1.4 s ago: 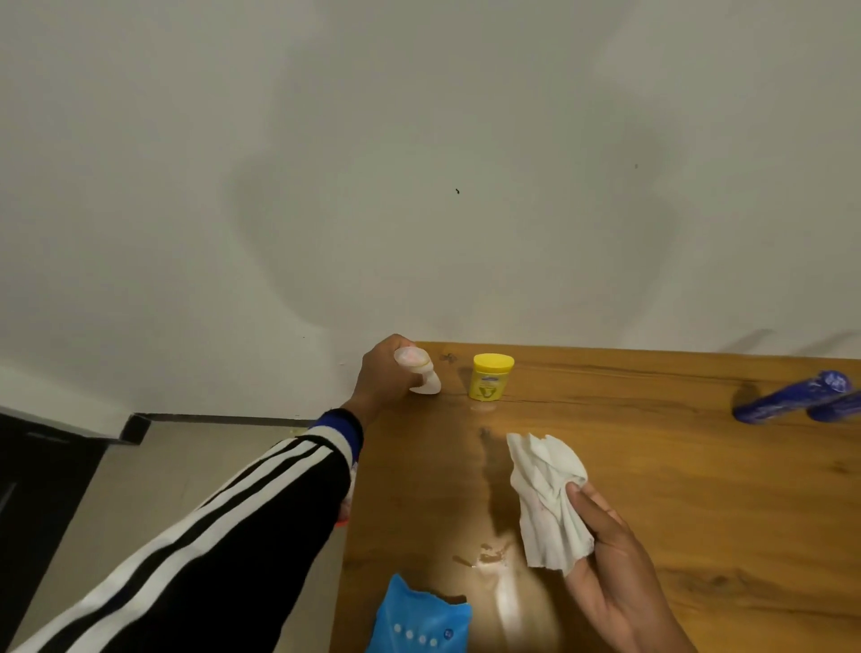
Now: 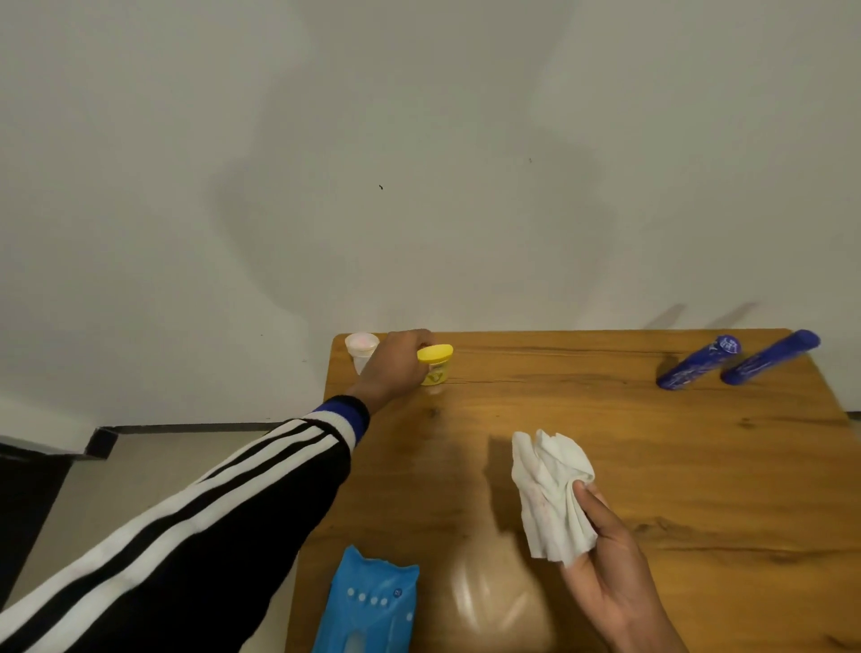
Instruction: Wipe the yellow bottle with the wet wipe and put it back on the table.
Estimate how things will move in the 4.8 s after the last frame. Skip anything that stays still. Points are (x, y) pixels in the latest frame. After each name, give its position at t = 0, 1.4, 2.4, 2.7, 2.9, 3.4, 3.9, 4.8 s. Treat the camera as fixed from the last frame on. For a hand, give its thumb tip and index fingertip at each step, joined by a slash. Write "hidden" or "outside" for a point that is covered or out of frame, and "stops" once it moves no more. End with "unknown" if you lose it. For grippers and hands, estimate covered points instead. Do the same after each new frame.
yellow lotion bottle: (435, 365) (691, 627) (816, 535) (837, 563) (818, 589) (805, 558) (776, 513) (701, 535)
white wet wipe: (552, 494) outside outside outside outside outside outside (830, 619)
left hand: (428, 365)/(437, 350) (697, 557)/(748, 619) (860, 453)/outside outside (838, 472)/outside (820, 467)/outside (810, 442)/(811, 403) (688, 473)/(746, 483)
right hand: (568, 478)/(545, 449) outside outside outside outside outside outside (854, 652)/(849, 631)

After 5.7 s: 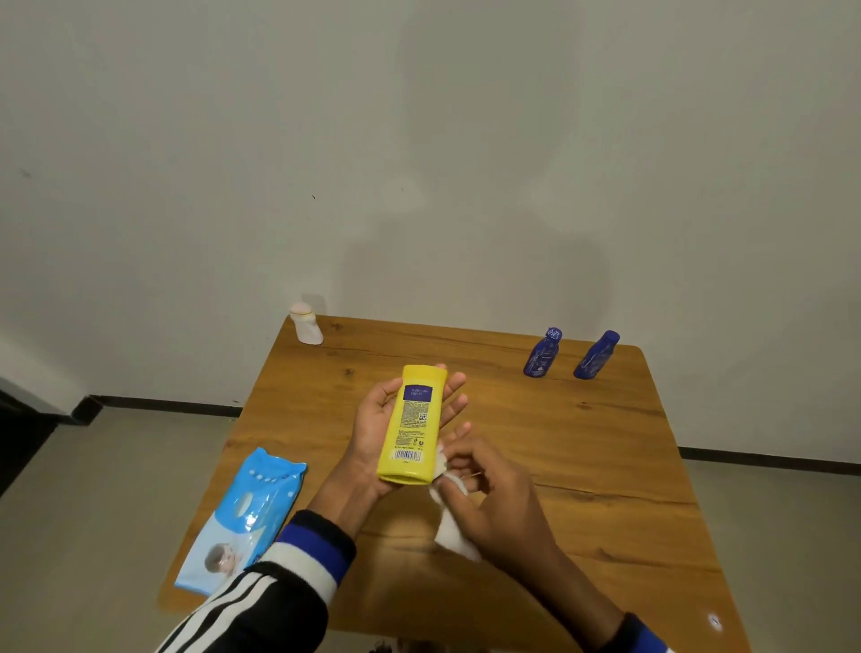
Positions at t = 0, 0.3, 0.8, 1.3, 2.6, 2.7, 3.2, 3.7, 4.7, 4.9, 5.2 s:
yellow lotion bottle: (414, 424) (423, 417) (433, 430) (449, 443) hidden hidden hidden hidden (455, 436) (469, 449) (442, 415)
white wet wipe: (452, 518) (431, 443) (427, 442) (443, 399) (433, 442) (447, 434) (432, 445) (441, 435) (535, 419) (474, 409) (456, 444)
left hand: (411, 380)/(451, 373) (411, 378)/(453, 380) (418, 382)/(452, 382) (451, 385)/(477, 381) (472, 446)/(482, 433) (477, 437)/(484, 420) (468, 434)/(483, 438) (463, 446)/(471, 456) (464, 406)/(458, 372) (442, 367)/(474, 380) (416, 354)/(440, 382)
right hand: (444, 477)/(440, 460) (455, 436)/(446, 424) (444, 446)/(438, 443) (457, 428)/(442, 417) (463, 453)/(450, 443) (478, 442)/(467, 430) (463, 452)/(449, 438) (452, 463)/(434, 455) (550, 417)/(544, 406) (491, 409)/(483, 398) (477, 460)/(474, 451)

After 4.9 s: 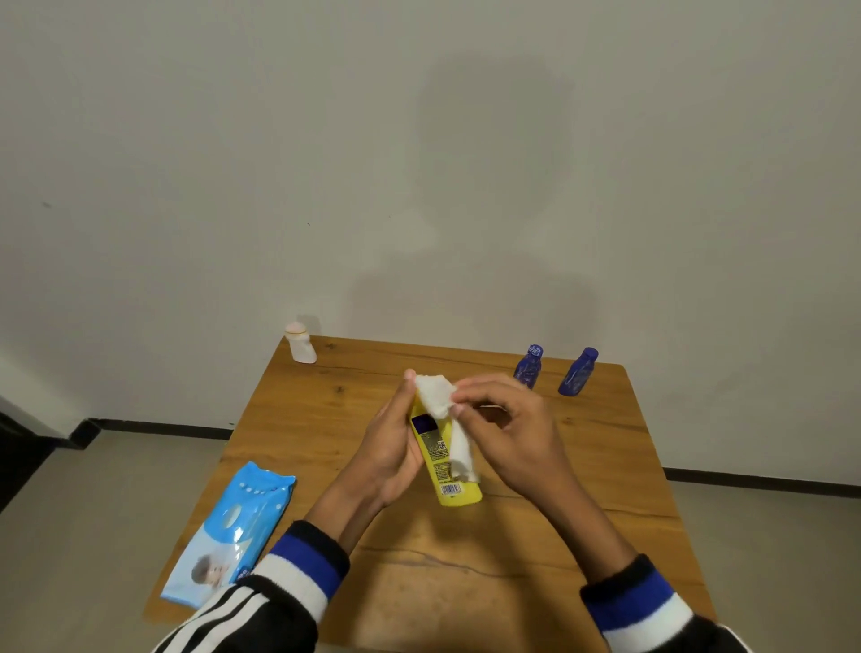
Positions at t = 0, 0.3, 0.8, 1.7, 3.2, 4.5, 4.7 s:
yellow lotion bottle: (443, 450) (418, 419) (428, 417) (397, 417) (388, 412) (394, 384) (402, 380)
white wet wipe: (443, 408) (427, 441) (426, 397) (388, 439) (403, 422) (405, 410) (425, 380)
left hand: (417, 373)/(448, 386) (393, 360)/(418, 390) (394, 350)/(426, 374) (382, 356)/(419, 358) (368, 340)/(404, 350) (388, 364)/(429, 388) (402, 361)/(448, 374)
right hand: (459, 409)/(451, 398) (447, 457)/(442, 447) (439, 422)/(441, 411) (410, 458)/(393, 460) (419, 445)/(408, 439) (428, 420)/(413, 404) (433, 391)/(431, 380)

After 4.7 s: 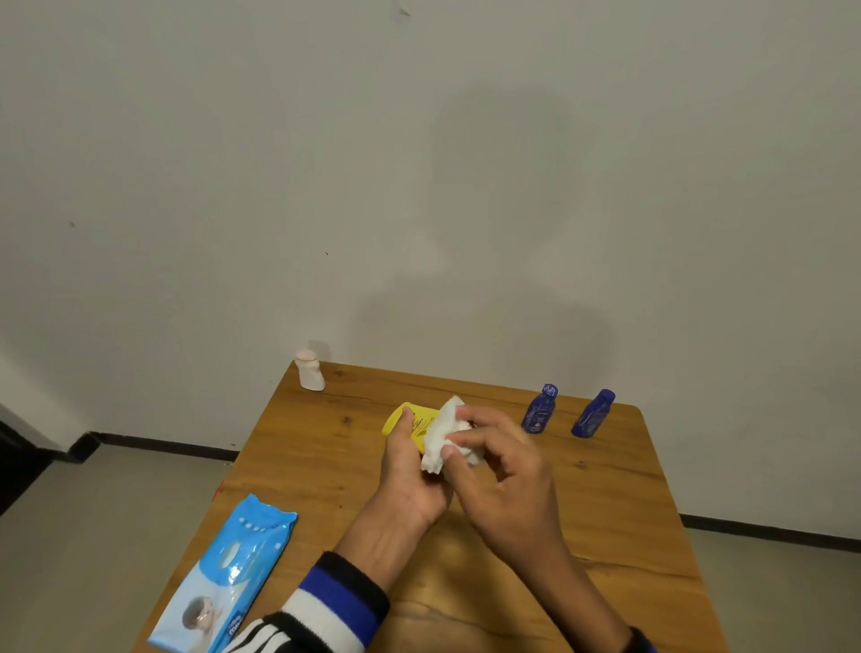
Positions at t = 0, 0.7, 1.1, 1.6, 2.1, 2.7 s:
yellow lotion bottle: (417, 425) (445, 426) (455, 425) (469, 436) (439, 467) (445, 486)
white wet wipe: (445, 434) (419, 467) (488, 430) (490, 492) (496, 434) (436, 477)
left hand: (418, 405)/(465, 421) (417, 419)/(446, 442) (480, 412)/(486, 418) (464, 415)/(480, 404) (385, 385)/(468, 409) (405, 388)/(466, 399)
right hand: (454, 446)/(452, 434) (443, 482)/(425, 447) (499, 426)/(490, 409) (489, 442)/(475, 408) (511, 405)/(492, 389) (442, 474)/(436, 459)

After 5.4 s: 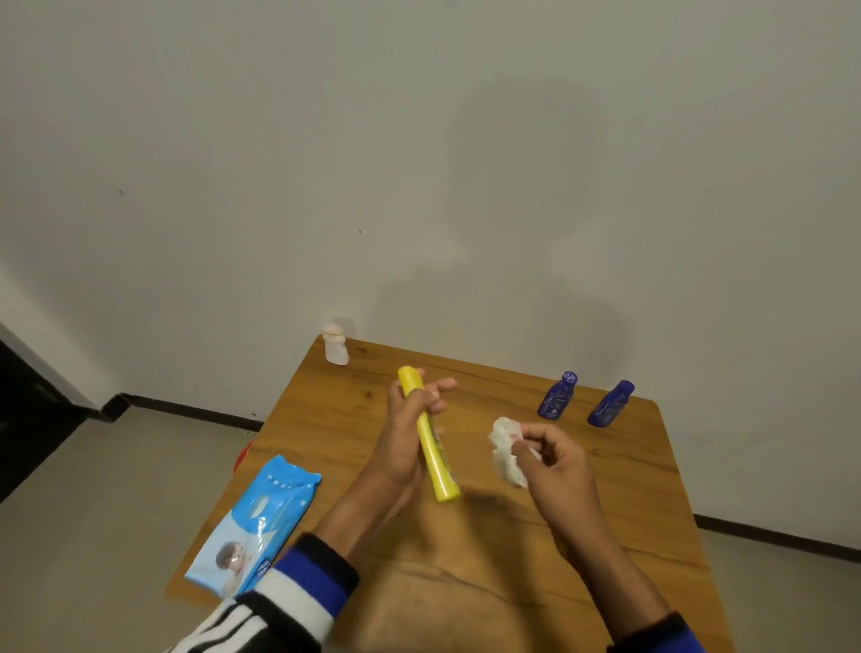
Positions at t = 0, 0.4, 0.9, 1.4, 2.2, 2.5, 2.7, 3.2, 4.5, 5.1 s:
yellow lotion bottle: (428, 434) (368, 459) (308, 413) (327, 358) (337, 338) (333, 344) (330, 344) (327, 350) (374, 348) (374, 349)
white wet wipe: (509, 451) (522, 531) (463, 496) (397, 406) (369, 376) (375, 373) (389, 361) (399, 357) (393, 412) (393, 411)
left hand: (444, 395)/(440, 374) (395, 440)/(365, 393) (339, 375)/(308, 351) (327, 334)/(325, 327) (338, 330)/(333, 320) (331, 336)/(325, 326) (327, 336)/(321, 327) (324, 343)/(317, 333) (368, 343)/(377, 334) (369, 347)/(379, 334)
right hand: (514, 442)/(509, 434) (534, 505)/(530, 509) (483, 485)/(475, 473) (410, 400)/(409, 400) (375, 385)/(384, 368) (346, 396)/(367, 372) (358, 376)/(382, 358) (369, 374)/(392, 354) (381, 439)/(388, 422) (383, 429)/(390, 419)

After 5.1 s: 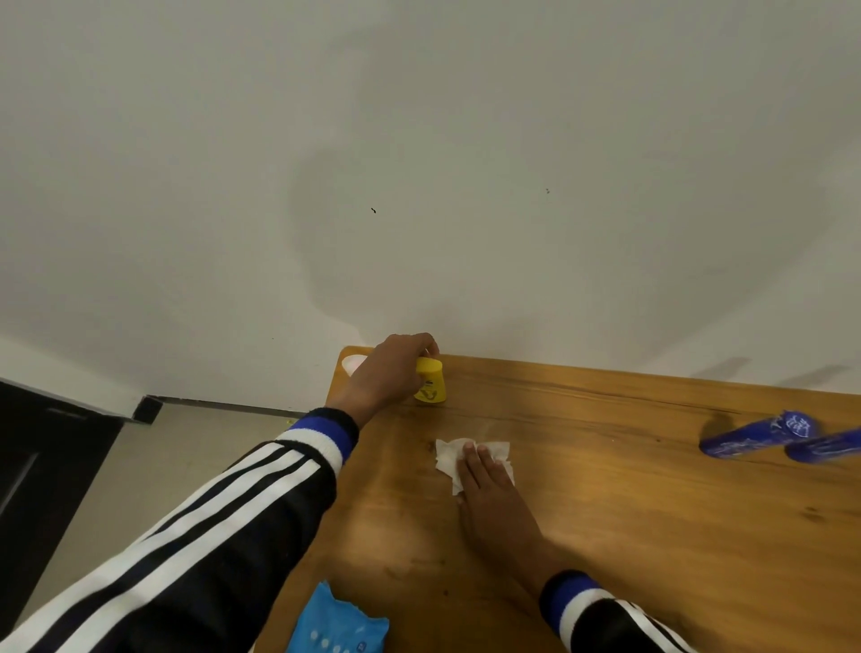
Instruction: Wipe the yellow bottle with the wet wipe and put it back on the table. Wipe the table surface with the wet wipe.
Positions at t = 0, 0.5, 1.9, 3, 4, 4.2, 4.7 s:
white wet wipe: (471, 462) (470, 465) outside outside outside (469, 624) outside
left hand: (421, 381)/(433, 356) (418, 427)/(407, 389) outside outside outside outside outside
right hand: (464, 501)/(467, 470) (467, 487)/(462, 452) outside outside outside outside/(453, 625) outside

